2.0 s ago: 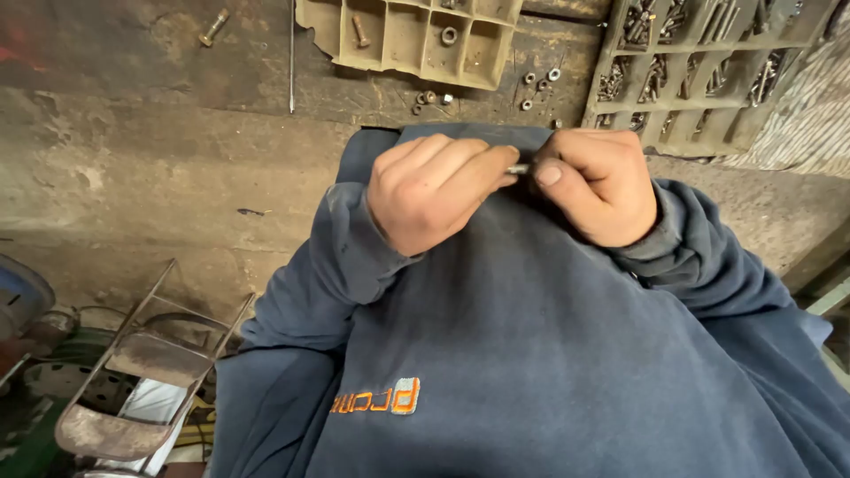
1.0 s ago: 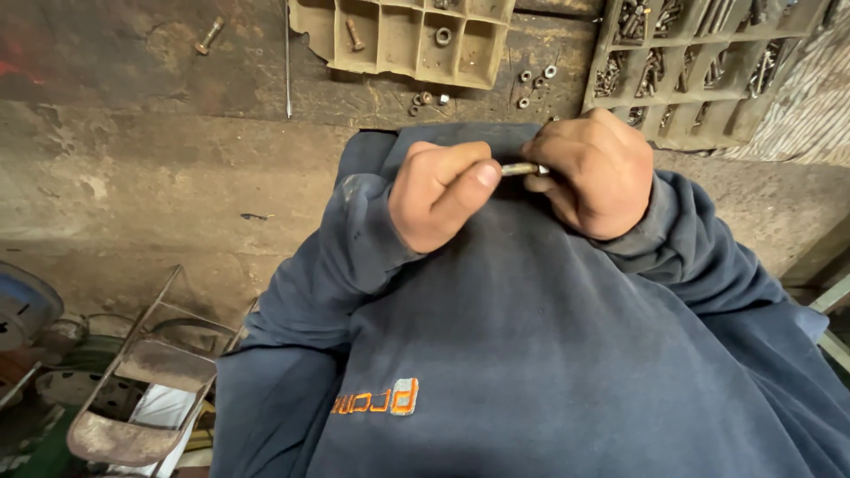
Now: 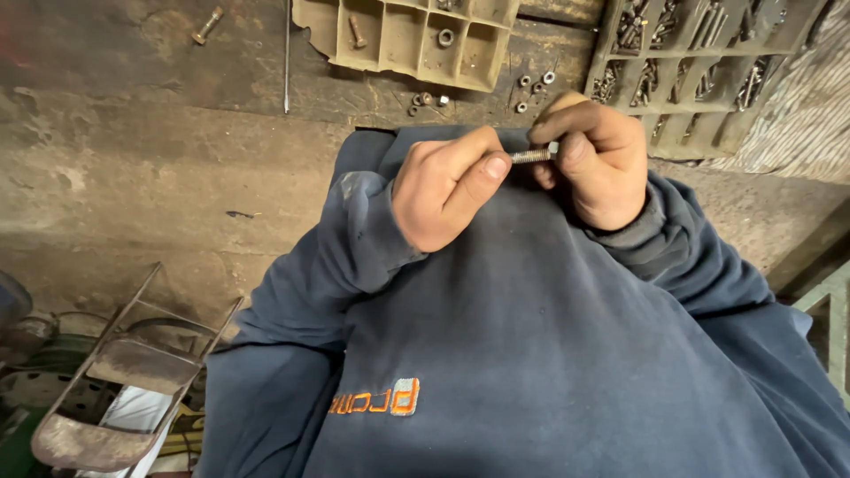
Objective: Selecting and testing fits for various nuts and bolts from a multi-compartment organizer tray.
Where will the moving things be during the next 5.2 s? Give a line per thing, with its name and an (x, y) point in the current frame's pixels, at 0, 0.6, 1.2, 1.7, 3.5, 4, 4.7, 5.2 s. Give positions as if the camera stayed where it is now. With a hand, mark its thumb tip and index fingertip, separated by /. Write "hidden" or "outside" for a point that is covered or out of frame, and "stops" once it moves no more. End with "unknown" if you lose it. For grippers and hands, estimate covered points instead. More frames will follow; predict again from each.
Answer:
long steel bolt: (526, 157) (519, 152) (525, 177) (525, 184) (435, 121) (477, 147) (488, 166) (483, 162)
silver hex nut: (552, 149) (548, 148) (561, 171) (560, 179) hidden hidden hidden hidden
silver hex nut: hidden hidden hidden hidden hidden (519, 136) (515, 158) (510, 152)
left hand: (505, 159)/(497, 170) (509, 160)/(485, 163) (519, 190)/(497, 173) (521, 197)/(500, 181) (417, 133)/(419, 153) (468, 157)/(453, 156) (493, 176)/(474, 161) (486, 169)/(454, 164)
right hand: (571, 143)/(541, 139) (556, 163)/(545, 131) (553, 160)/(551, 153) (536, 184)/(553, 159) unknown

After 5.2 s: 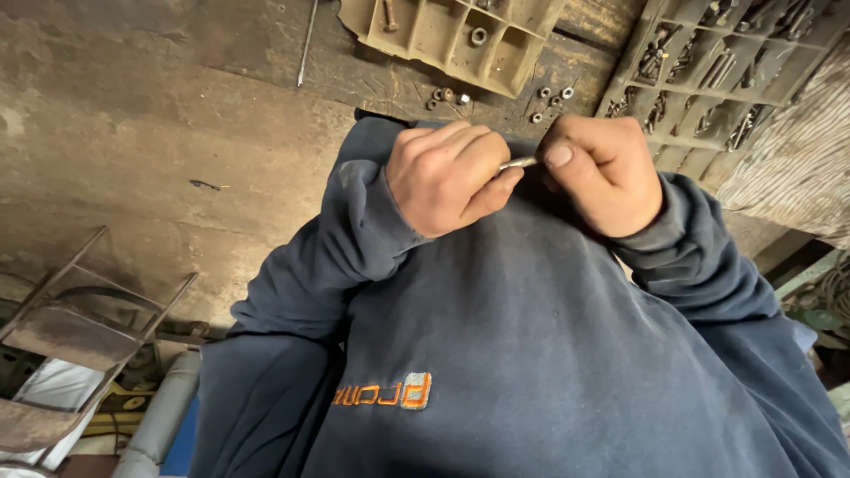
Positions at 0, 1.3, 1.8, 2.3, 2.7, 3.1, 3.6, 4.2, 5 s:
long steel bolt: (518, 163) (470, 115) (450, 111) (466, 120) (532, 144) (538, 153) (539, 167) (546, 196) (550, 202)
silver lock nut: hidden hidden hidden (488, 8) (557, 145) (560, 151) (560, 162) (564, 178) (569, 197)
left hand: (521, 171)/(488, 162) (447, 115)/(430, 152) (429, 114)/(419, 151) (448, 125)/(442, 144) (516, 149)/(497, 154) (525, 161)/(501, 162) (529, 178)/(499, 172) (543, 202)/(521, 190) (539, 211)/(521, 196)

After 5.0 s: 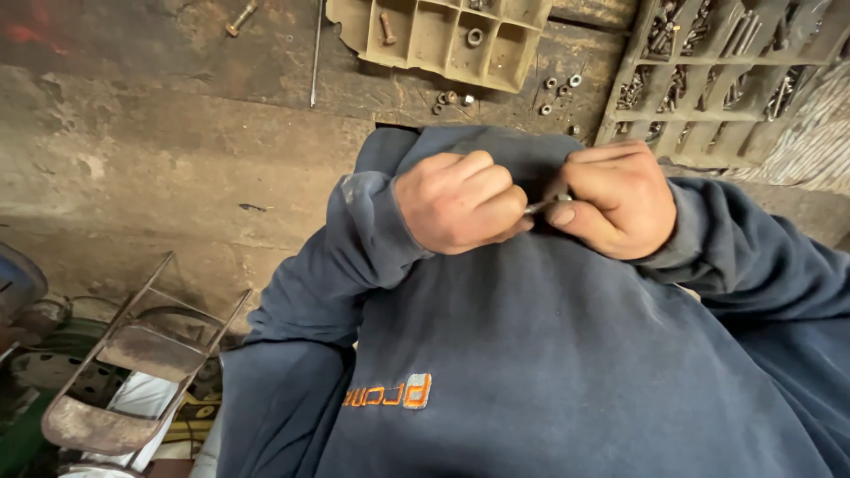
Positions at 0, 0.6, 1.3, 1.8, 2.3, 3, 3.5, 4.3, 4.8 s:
long steel bolt: (535, 207) (520, 189) (438, 127) (433, 114) (408, 111) (384, 135) (415, 140) (453, 147) (503, 150)
silver lock nut: (563, 198) (539, 187) hidden hidden hidden (490, 120) (490, 120) (507, 136) (518, 146)
left hand: (526, 216)/(504, 204) (508, 190)/(489, 195) (411, 124)/(412, 159) (413, 122)/(413, 152) (389, 120)/(395, 150) (419, 132)/(419, 126) (446, 142)/(449, 129) (453, 157)/(459, 143) (501, 160)/(491, 151)
right hand: (549, 211)/(565, 207) (525, 183)/(540, 160) (523, 136)/(529, 109) (496, 109)/(501, 102) (496, 116)/(484, 93) (582, 119)/(596, 104) (560, 149)/(569, 120) (495, 121)/(499, 111) (524, 152)/(523, 139)

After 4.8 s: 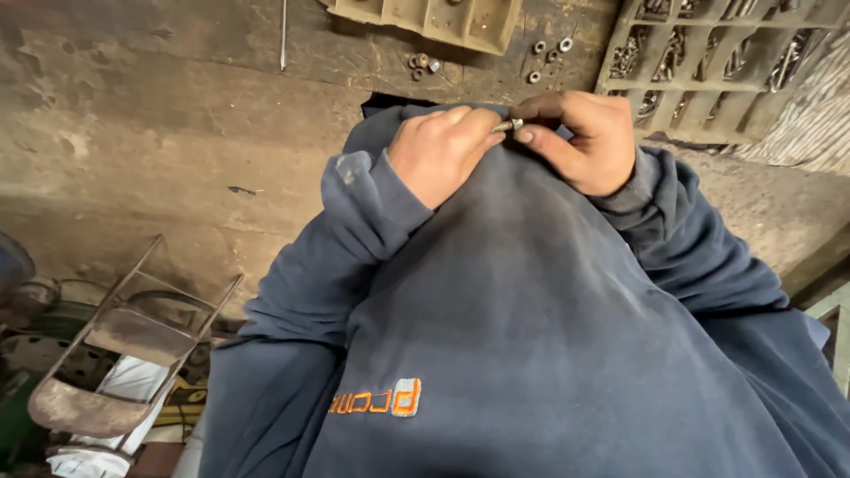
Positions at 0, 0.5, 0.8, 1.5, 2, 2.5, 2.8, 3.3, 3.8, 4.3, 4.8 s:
long steel bolt: (501, 127) (499, 137) (508, 142) (514, 143) (512, 139) (489, 139) (456, 122) (431, 96) (468, 109) (516, 131) (524, 135)
silver lock nut: (517, 123) (509, 137) (521, 139) (524, 142) (534, 139) (517, 143) (514, 118) (452, 64) stops
brownish hex nut: (534, 77) (534, 77) (534, 77) (534, 77) (534, 77) (534, 77) (534, 77) (534, 77) (534, 77) (536, 128) (545, 131)
left hand: (498, 138)/(487, 129) (500, 145)/(493, 143) (505, 150)/(499, 142) (504, 151)/(503, 140) (525, 150)/(511, 128) (477, 121)/(461, 152) (435, 115)/(432, 149) (413, 104)/(423, 124) (460, 122)/(466, 110) (504, 137)/(503, 120) (512, 142)/(512, 128)
right hand: (524, 129)/(523, 114) (521, 140)/(519, 128) (518, 145)/(525, 127) (520, 152)/(534, 129) (536, 139)/(547, 144) (512, 146)/(520, 121) (503, 137)/(509, 113) (528, 88)/(533, 68) (535, 99)/(561, 92) (536, 130)/(546, 109) (540, 134)/(553, 124)

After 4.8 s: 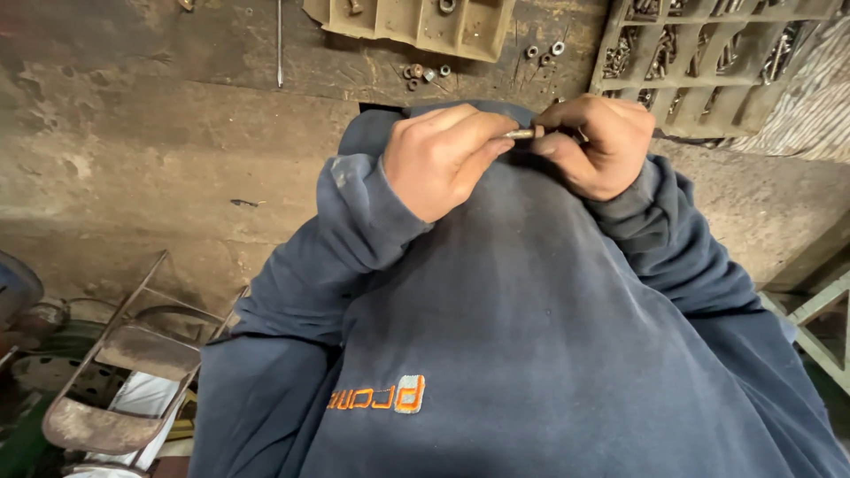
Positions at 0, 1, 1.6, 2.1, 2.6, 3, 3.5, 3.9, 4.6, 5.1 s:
long steel bolt: (518, 134) (523, 155) (526, 154) (534, 158) (539, 157) (541, 157) (537, 148) (536, 151) (534, 157) hidden
brownish hex nut: (539, 131) (540, 155) (545, 155) (549, 158) (547, 160) (552, 159) (550, 146) (548, 153) (538, 161) hidden
left hand: (506, 142)/(506, 128) (510, 159)/(509, 155) (512, 160)/(521, 143) (520, 166)/(528, 144) (522, 166)/(537, 143) (524, 168)/(535, 144) (524, 160)/(525, 142) (524, 156)/(521, 148) (516, 155)/(512, 153) (511, 114)/(476, 129)
right hand: (535, 135)/(547, 124) (534, 159)/(546, 145) (527, 173)/(551, 136) (544, 170)/(555, 134) (571, 133)/(566, 145) (549, 162)/(561, 136) (542, 167)/(558, 128) (527, 179)/(552, 132) (550, 170)/(560, 157) (557, 132)/(579, 126)

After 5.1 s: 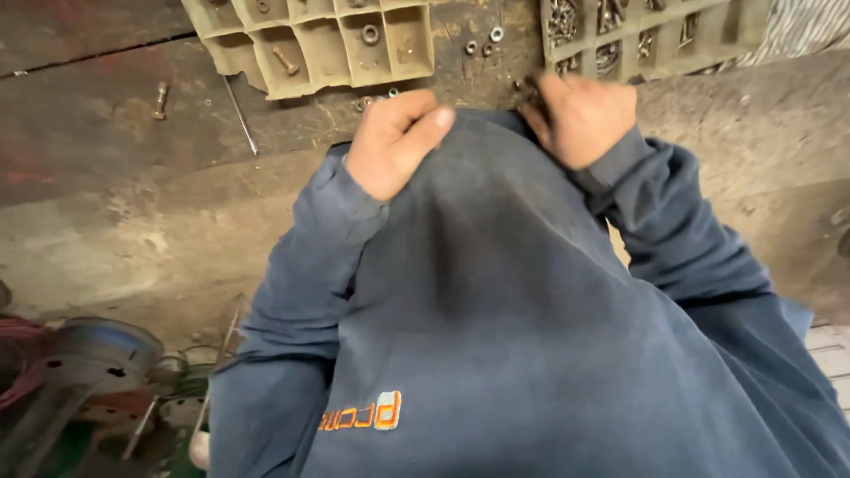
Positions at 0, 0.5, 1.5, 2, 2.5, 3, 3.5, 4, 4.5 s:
long steel bolt: hidden hidden hidden (421, 96) (408, 101) (414, 99) (408, 104) (419, 132) (413, 134)
left hand: (449, 114)/(427, 137) (449, 123)/(435, 133) (446, 120)/(427, 133) (443, 119)/(423, 131) (437, 119)/(422, 131) (437, 122)/(421, 132) (431, 120)/(418, 132) (411, 139)/(410, 121) (401, 142)/(391, 131)
right hand: (521, 109)/(544, 96) (542, 70)/(553, 71) (586, 11)/outside (689, 12)/(654, 43) (569, 8)/outside outside/(566, 11) (513, 27)/(512, 9) unknown

